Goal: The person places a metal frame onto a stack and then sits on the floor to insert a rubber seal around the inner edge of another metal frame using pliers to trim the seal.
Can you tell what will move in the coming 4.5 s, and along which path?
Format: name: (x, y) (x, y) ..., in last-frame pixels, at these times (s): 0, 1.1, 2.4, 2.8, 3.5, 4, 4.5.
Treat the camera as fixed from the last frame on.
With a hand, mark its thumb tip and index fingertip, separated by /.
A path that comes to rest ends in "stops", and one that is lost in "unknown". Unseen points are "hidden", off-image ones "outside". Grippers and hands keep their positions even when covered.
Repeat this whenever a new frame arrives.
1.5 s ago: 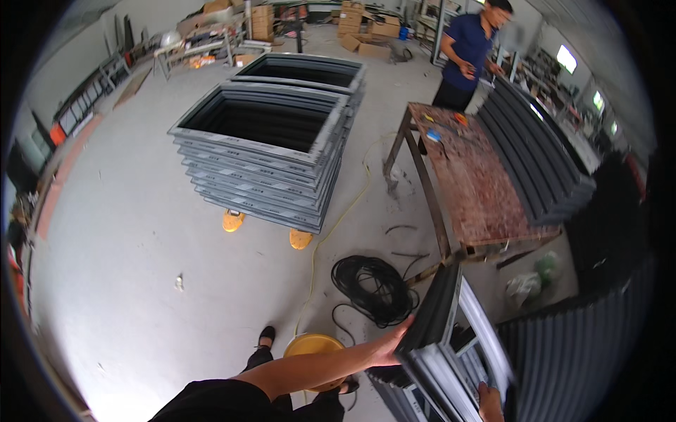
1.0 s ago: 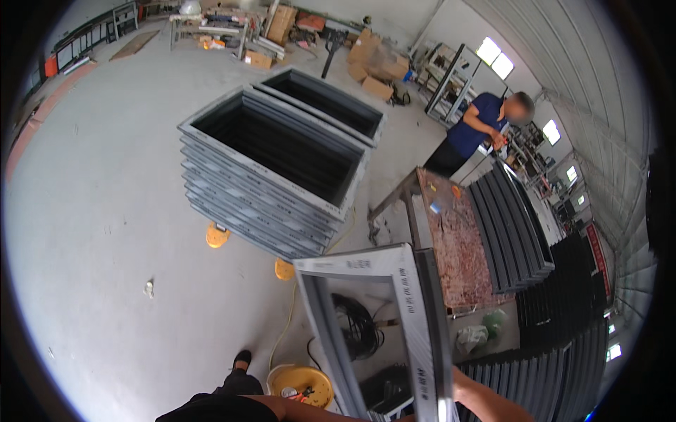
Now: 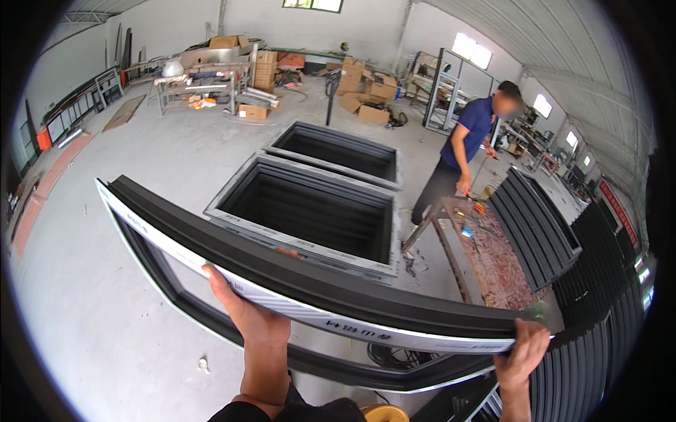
grey rectangular metal frame: (306, 311) (320, 128) (314, 199) (316, 200) (354, 213) (345, 224) (345, 224)
left hand: (205, 271)/(251, 242) (284, 110)/(294, 122) (263, 230)/(256, 234) (268, 237)/(262, 240) (312, 217)/(304, 223) (320, 343)/(322, 340) (380, 375)/(379, 372)
right hand: (499, 348)/(521, 321) (431, 164)/(429, 145) (386, 257)/(407, 253) (395, 250)/(411, 246) (384, 252)/(394, 248) outside outside

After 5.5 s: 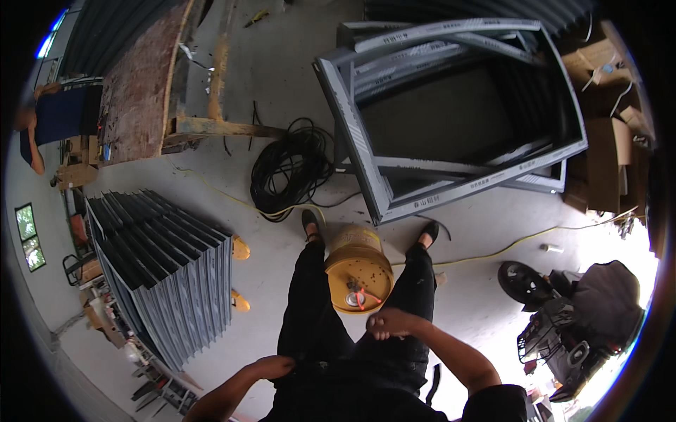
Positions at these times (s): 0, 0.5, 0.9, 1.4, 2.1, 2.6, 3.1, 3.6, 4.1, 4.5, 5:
orange-handled pliers: (360, 292) (358, 294) (370, 283) (389, 255) (358, 274) (358, 265) (394, 225) (406, 244) (406, 246) (365, 236) (361, 280)
long black rubber seal strip: (343, 200) (343, 200) (343, 200) (343, 200) (343, 200) (343, 200) (343, 200) (343, 200) (354, 188) (355, 229) (331, 295)
left hand: (290, 370)/(291, 370) (332, 276)/(332, 258) (346, 268)/(354, 245) (380, 254)/(379, 254) (361, 282)/(359, 277) (355, 283)/(355, 274) (341, 248)/(339, 239) (328, 247)/(324, 241) (331, 242)/(326, 235) (328, 236)/(324, 231) (356, 261)/(365, 252)
right hand: (371, 330)/(372, 333) (359, 297)/(362, 294) (373, 285)/(377, 283) (390, 255)/(394, 258) (361, 273)/(368, 272) (359, 268)/(366, 265) (396, 226)/(398, 226) (407, 227)/(412, 223) (406, 231)/(410, 228) (367, 241)/(368, 240) (366, 281)/(370, 275)

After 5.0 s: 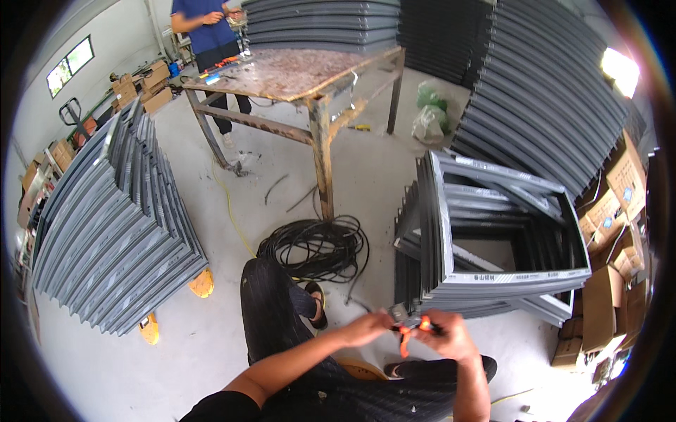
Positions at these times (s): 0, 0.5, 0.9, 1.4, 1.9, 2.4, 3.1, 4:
orange-handled pliers: (410, 329) (420, 346) (461, 350) (385, 343) (403, 351) (429, 355) (436, 324) (399, 337)
long black rubber seal strip: (382, 319) (393, 362) (370, 320) (379, 306) (350, 250) (373, 268) (402, 320) (385, 315)
left hand: (393, 323)/(401, 321) (402, 339)/(417, 363) (364, 304)/(397, 309) (376, 310)/(392, 307) (340, 239)/(354, 246) (369, 282)/(378, 280) (395, 330)/(398, 325) (379, 318)/(378, 315)
right hand: (415, 334)/(422, 327) (426, 348)/(446, 325) (489, 335)/(459, 323) (375, 349)/(384, 342) (394, 353)/(399, 346) (451, 345)/(430, 330) (421, 312)/(429, 303) (389, 337)/(395, 342)

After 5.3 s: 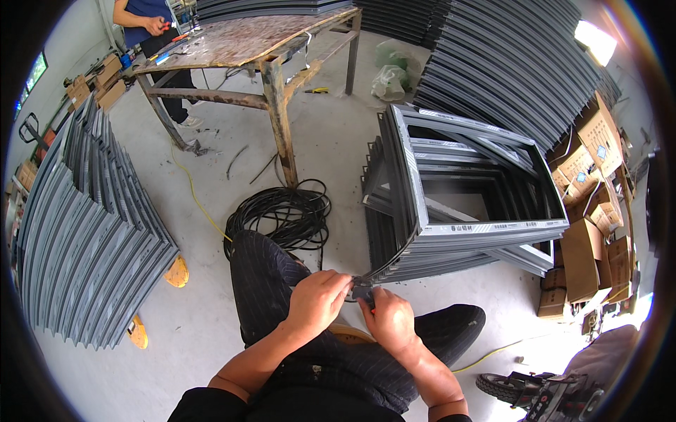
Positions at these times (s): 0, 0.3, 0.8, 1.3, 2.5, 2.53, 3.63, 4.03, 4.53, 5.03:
grey rectangular metal frame: (481, 174) (481, 174) (481, 174) (481, 174) (478, 181) (479, 181) (469, 186) stops
orange-handled pliers: (367, 296) (422, 307) (392, 402) (416, 363) stops
long black rubber seal strip: (357, 280) (336, 274) (353, 267) (335, 262) (347, 245) (343, 248) (359, 258) (363, 262) (359, 263) (357, 269)
left hand: (349, 287)/(348, 281) (332, 275)/(330, 273) (344, 272)/(351, 275) (330, 249)/(342, 259) (344, 228)/(354, 235) (339, 231)/(351, 237) (359, 243)/(355, 239) (365, 242)/(361, 236) (362, 245)/(355, 240) (364, 253)/(360, 258)
right hand: (362, 303)/(375, 301) (413, 315)/(426, 314) (396, 395)/(394, 386) (451, 280)/(460, 263) (457, 225)/(460, 227) (449, 231)/(453, 232) (368, 285)/(366, 287) (369, 286)/(367, 289) (365, 286)/(362, 289) (358, 292)/(357, 294)

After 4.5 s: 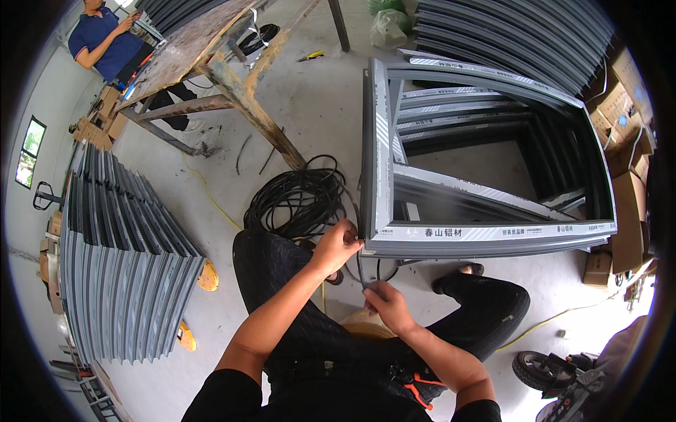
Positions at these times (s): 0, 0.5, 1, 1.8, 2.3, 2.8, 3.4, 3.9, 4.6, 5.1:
long black rubber seal strip: (360, 264) (359, 271) (357, 270) (362, 263) (362, 259) (362, 260) (365, 259) (376, 260) stops
left hand: (363, 242)/(354, 237) (364, 252)/(362, 258) (359, 237)/(362, 247) (366, 212)/(367, 219) (366, 192)/(368, 202) (366, 180)/(366, 201) (365, 204)/(366, 216) (361, 250)/(363, 255) (360, 246)/(357, 251) (361, 250)/(354, 251)
right hand: (367, 292)/(366, 293) (362, 297)/(363, 297) (361, 293)/(363, 293) (364, 293)/(366, 293) (363, 294)/(366, 293) (363, 296)/(368, 295) (375, 291)/(380, 278) (392, 268)/(394, 263) stops

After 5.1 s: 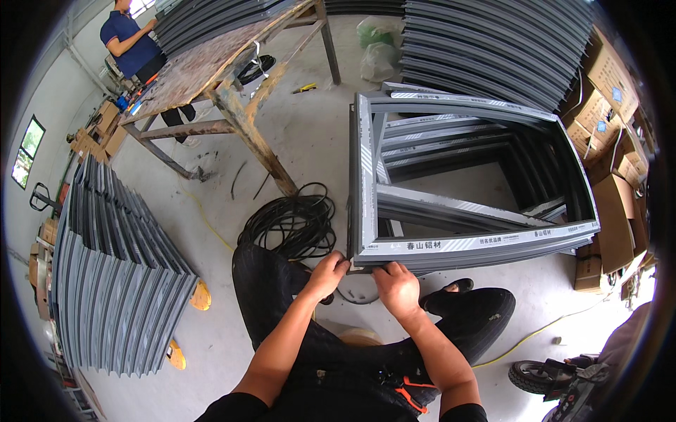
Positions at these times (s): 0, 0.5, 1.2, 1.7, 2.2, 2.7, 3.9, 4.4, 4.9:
grey rectangular metal frame: (473, 176) (473, 176) (473, 176) (473, 176) (473, 176) (468, 173) (444, 168) (445, 175) (446, 174)
long black rubber seal strip: (360, 271) (361, 271) (359, 271) (363, 270) (393, 280) (453, 261) (410, 218) (418, 223) (420, 221)
left hand: (348, 263)/(342, 265) (346, 259)/(341, 262) (345, 261)/(339, 264) (351, 267)/(353, 276) (360, 268)/(367, 277) (369, 272)/(377, 280) (310, 171)/(314, 177) (326, 180)/(324, 185) (339, 186)/(335, 191)
right hand: (380, 277)/(378, 274) (379, 278)/(379, 275) (379, 280)/(378, 278) (380, 280)/(380, 279) (426, 288)/(423, 276) (540, 231)/(541, 225) (555, 261)/(563, 255) (564, 271)/(568, 267) (564, 270)/(567, 267)

